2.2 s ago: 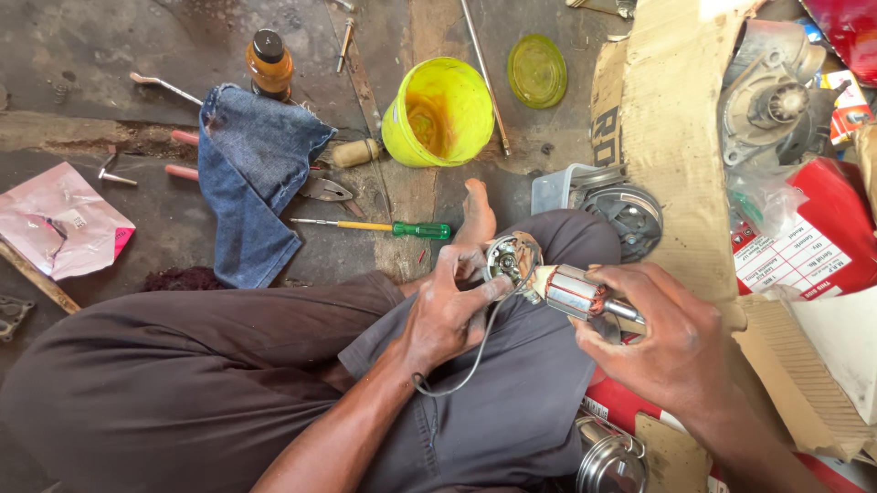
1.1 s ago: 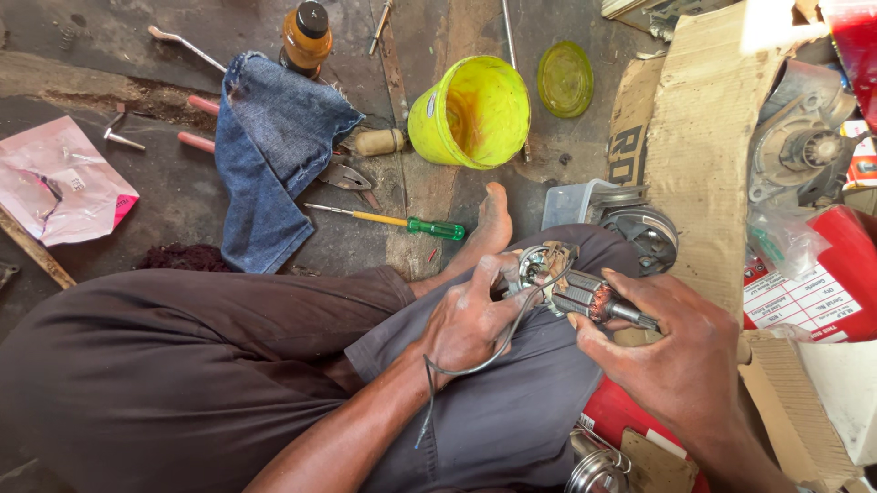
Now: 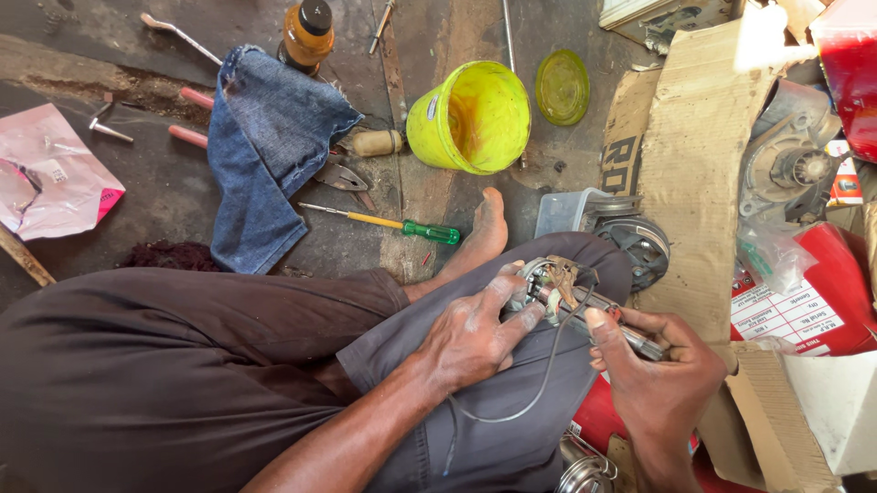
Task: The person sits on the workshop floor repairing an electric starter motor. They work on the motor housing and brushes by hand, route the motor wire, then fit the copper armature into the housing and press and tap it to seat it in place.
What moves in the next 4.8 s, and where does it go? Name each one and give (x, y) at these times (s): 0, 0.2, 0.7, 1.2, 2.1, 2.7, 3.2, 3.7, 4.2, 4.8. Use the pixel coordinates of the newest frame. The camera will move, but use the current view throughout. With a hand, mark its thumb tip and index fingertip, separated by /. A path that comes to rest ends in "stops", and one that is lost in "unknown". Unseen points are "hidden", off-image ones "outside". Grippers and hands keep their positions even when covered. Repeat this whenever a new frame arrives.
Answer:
copper-wound motor armature: (595, 314) (594, 314) (600, 311) (599, 314) (598, 305) (601, 314) (596, 308) (572, 303) (586, 309) (593, 308)
left hand: (509, 347)/(540, 306) (509, 349)/(540, 309) (517, 335)/(541, 310) (510, 349)/(547, 299) (515, 333)/(546, 298) (526, 333)/(543, 309) (508, 342)/(540, 306) (494, 318)/(534, 295) (504, 328)/(538, 306) (510, 320)/(545, 300)
right hand: (599, 315)/(616, 313) (601, 315)/(616, 315) (605, 308)/(622, 309) (605, 323)/(633, 301) (596, 330)/(630, 283) (593, 333)/(622, 305) (587, 331)/(624, 292) (565, 326)/(607, 293) (585, 335)/(620, 296) (585, 331)/(628, 304)

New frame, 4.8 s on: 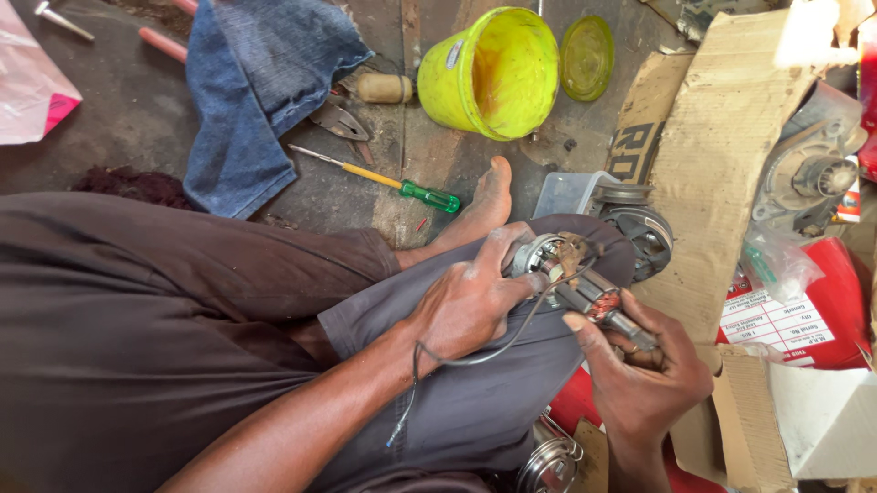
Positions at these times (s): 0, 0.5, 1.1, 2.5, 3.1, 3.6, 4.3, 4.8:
copper-wound motor armature: (592, 296) (581, 288) (610, 322) (228, 150) stops
round metal brush housing with wire: (543, 262) (540, 255) (540, 255) (536, 245) stops
left hand: (503, 298)/(543, 282) (502, 295)/(533, 276) (500, 302)/(536, 275) (502, 275)/(533, 263) (493, 281)/(530, 259) stops
right hand: (578, 318)/(625, 296) (573, 315)/(625, 271) (598, 341)/(639, 301) (515, 110)/(493, 25) (557, 248)/(564, 192) (557, 244)/(572, 181) (545, 251)/(564, 190) (575, 252)/(586, 195)

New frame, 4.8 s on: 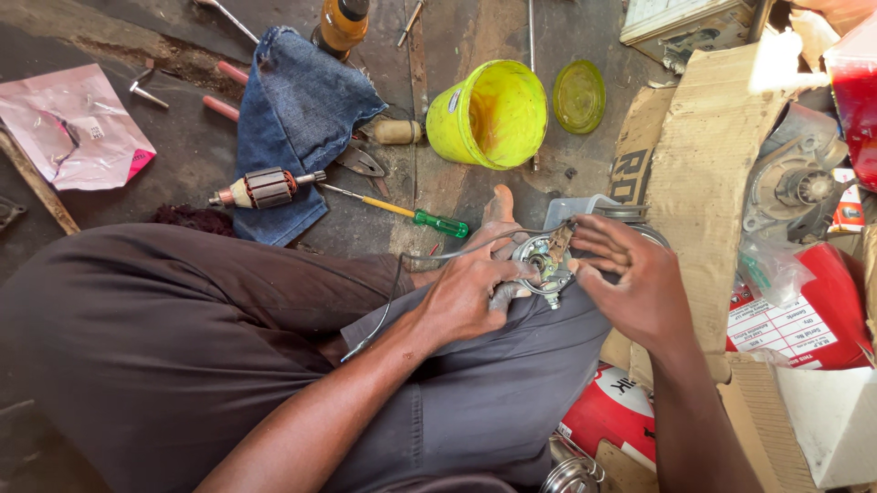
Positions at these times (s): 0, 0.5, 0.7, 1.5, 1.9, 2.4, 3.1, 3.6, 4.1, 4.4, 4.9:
round metal brush housing with wire: (544, 263) (537, 269) (530, 272) (522, 276) (523, 275) (518, 273) (519, 276) (527, 271) (519, 271) (516, 271) (538, 265)
left hand: (505, 300)/(536, 277) (491, 300)/(527, 284) (484, 300)/(520, 283) (474, 311)/(514, 284) (484, 310)/(517, 288) (483, 312)/(518, 288) (484, 302)/(517, 280) (521, 280)/(568, 254) (485, 291)/(526, 269) (472, 292)/(511, 272) (496, 304)/(531, 273)
right hand: (577, 268)/(583, 215) (604, 271)/(610, 248) (571, 304)/(576, 281) (516, 320)/(528, 277) (527, 309)/(525, 268) (526, 311)/(527, 271) (524, 313)/(528, 274) (526, 313)/(528, 274) (518, 310)/(525, 275) (512, 311)/(529, 270) (457, 372)/(462, 316)

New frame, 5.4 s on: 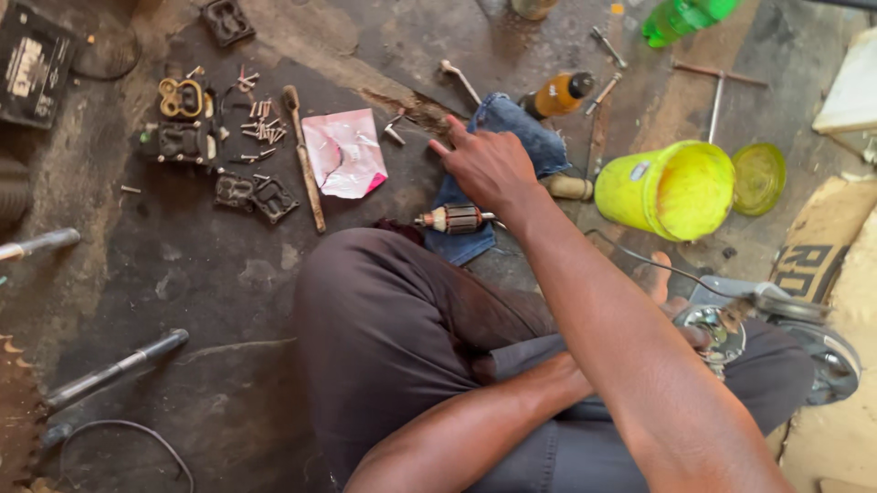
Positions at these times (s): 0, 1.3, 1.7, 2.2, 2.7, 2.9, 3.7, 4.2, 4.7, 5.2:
copper-wound motor armature: (458, 219) (458, 219) (458, 219) (458, 219) (458, 219) (458, 219) (683, 451) (740, 389) (738, 382) (733, 381)
round metal brush housing with wire: (710, 334) (658, 344) (657, 343) (694, 334) (712, 330) (712, 330) (687, 327) (670, 333) (701, 341) (702, 340)
left hand: (673, 362)/(729, 340) (589, 368)/(649, 352) (607, 358)/(648, 346) (645, 346)/(689, 338) (686, 350)/(732, 331) (686, 350)/(734, 333) (643, 356)/(681, 338) (617, 353)/(664, 343) (680, 359)/(696, 315) (686, 359)/(698, 315)
right hand: (419, 143)/(441, 146) (633, 401)/(669, 350) (644, 403)/(673, 367) (505, 360)/(494, 294) (427, 145)/(424, 130) (457, 203)/(441, 166) (663, 491)/(720, 416) (736, 415)/(786, 382) (730, 398)/(785, 373) (724, 402)/(784, 377)

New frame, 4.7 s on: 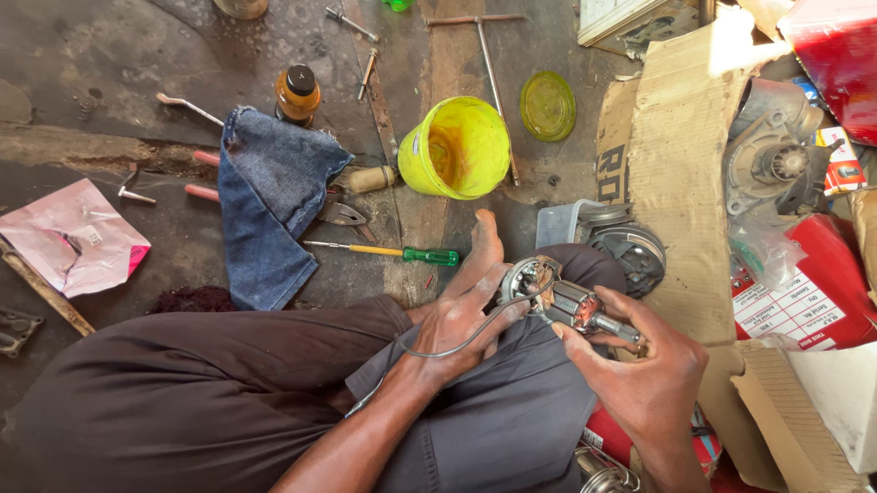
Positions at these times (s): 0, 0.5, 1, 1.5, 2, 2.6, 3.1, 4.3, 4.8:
copper-wound motor armature: (573, 307) (572, 305) (569, 309) (587, 307) (587, 301) (589, 301) (595, 303) stops
round metal brush housing with wire: (529, 285) (529, 284) (529, 284) (544, 286) (546, 283) (545, 283) stops
left hand: (518, 309)/(516, 262) (522, 307)/(518, 261) (509, 327)/(528, 298) (530, 324)/(543, 304) (527, 326)/(545, 302) (522, 331)/(543, 304) (525, 322)/(531, 277) (553, 323)/(523, 257) (625, 371)/(522, 266)
right hand: (567, 327)/(600, 285) (568, 330)/(604, 287) (560, 331)/(599, 292) (579, 328)/(618, 294) (574, 321)/(615, 290) (575, 323)/(604, 292) (582, 321)/(611, 293) (583, 326)/(606, 296) (576, 328)/(605, 299)

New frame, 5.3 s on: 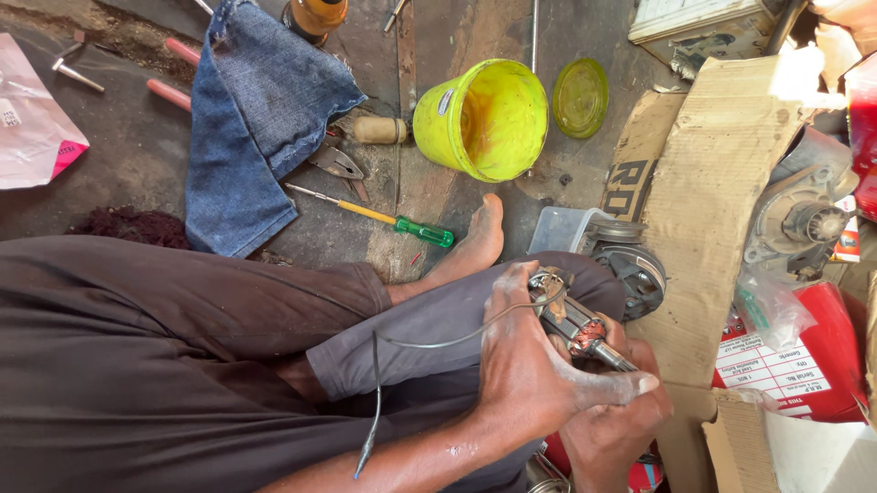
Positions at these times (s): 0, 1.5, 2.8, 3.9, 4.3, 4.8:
copper-wound motor armature: (575, 326) (576, 316) (571, 308) (531, 270) (530, 269) (533, 290)
round metal brush housing with wire: (548, 290) (556, 285) (547, 282) (513, 269) (520, 271) (520, 278)
left hand: (641, 388)/(531, 263) (635, 381)/(543, 251) (618, 351)/(543, 260) (545, 263)/(551, 244) (546, 255)/(557, 254) (547, 317)/(506, 204)
right hand: (566, 346)/(600, 323) (582, 349)/(582, 243) (566, 336)/(585, 256) (546, 284)/(547, 256) (544, 275)/(552, 250) (555, 304)/(566, 275)

